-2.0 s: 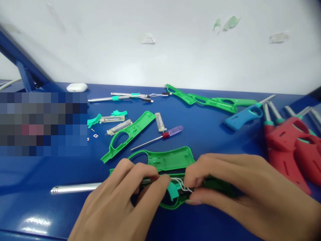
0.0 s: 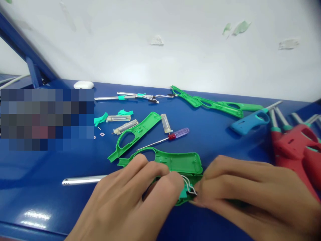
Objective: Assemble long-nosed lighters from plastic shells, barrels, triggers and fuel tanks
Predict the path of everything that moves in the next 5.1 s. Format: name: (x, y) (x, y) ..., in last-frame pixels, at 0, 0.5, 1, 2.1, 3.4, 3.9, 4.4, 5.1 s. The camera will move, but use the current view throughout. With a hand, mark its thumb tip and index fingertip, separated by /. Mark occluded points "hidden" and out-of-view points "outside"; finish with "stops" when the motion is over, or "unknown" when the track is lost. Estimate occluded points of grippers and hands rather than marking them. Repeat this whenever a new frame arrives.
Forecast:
metal lighter barrel with teal collar and white wires: (99, 179) (110, 173) (118, 168) (117, 166) (128, 171) (125, 172) stops
right hand: (197, 197)/(196, 207) (198, 192)/(195, 208) (197, 191)/(195, 206) (203, 191)/(194, 208) (193, 186)/(202, 198) (194, 188)/(202, 200) (193, 190)/(201, 198) (195, 195)/(204, 198)

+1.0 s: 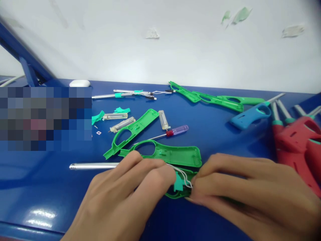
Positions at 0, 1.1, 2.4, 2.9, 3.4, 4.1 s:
metal lighter barrel with teal collar and white wires: (113, 166) (112, 164) (125, 169) (122, 170) stops
left hand: (156, 201)/(170, 175) (143, 170)/(171, 180) unknown
right hand: (194, 188)/(192, 202) (200, 187)/(192, 204) (191, 182)/(199, 194) (192, 184)/(200, 196) (191, 186)/(199, 193) (193, 191)/(203, 194)

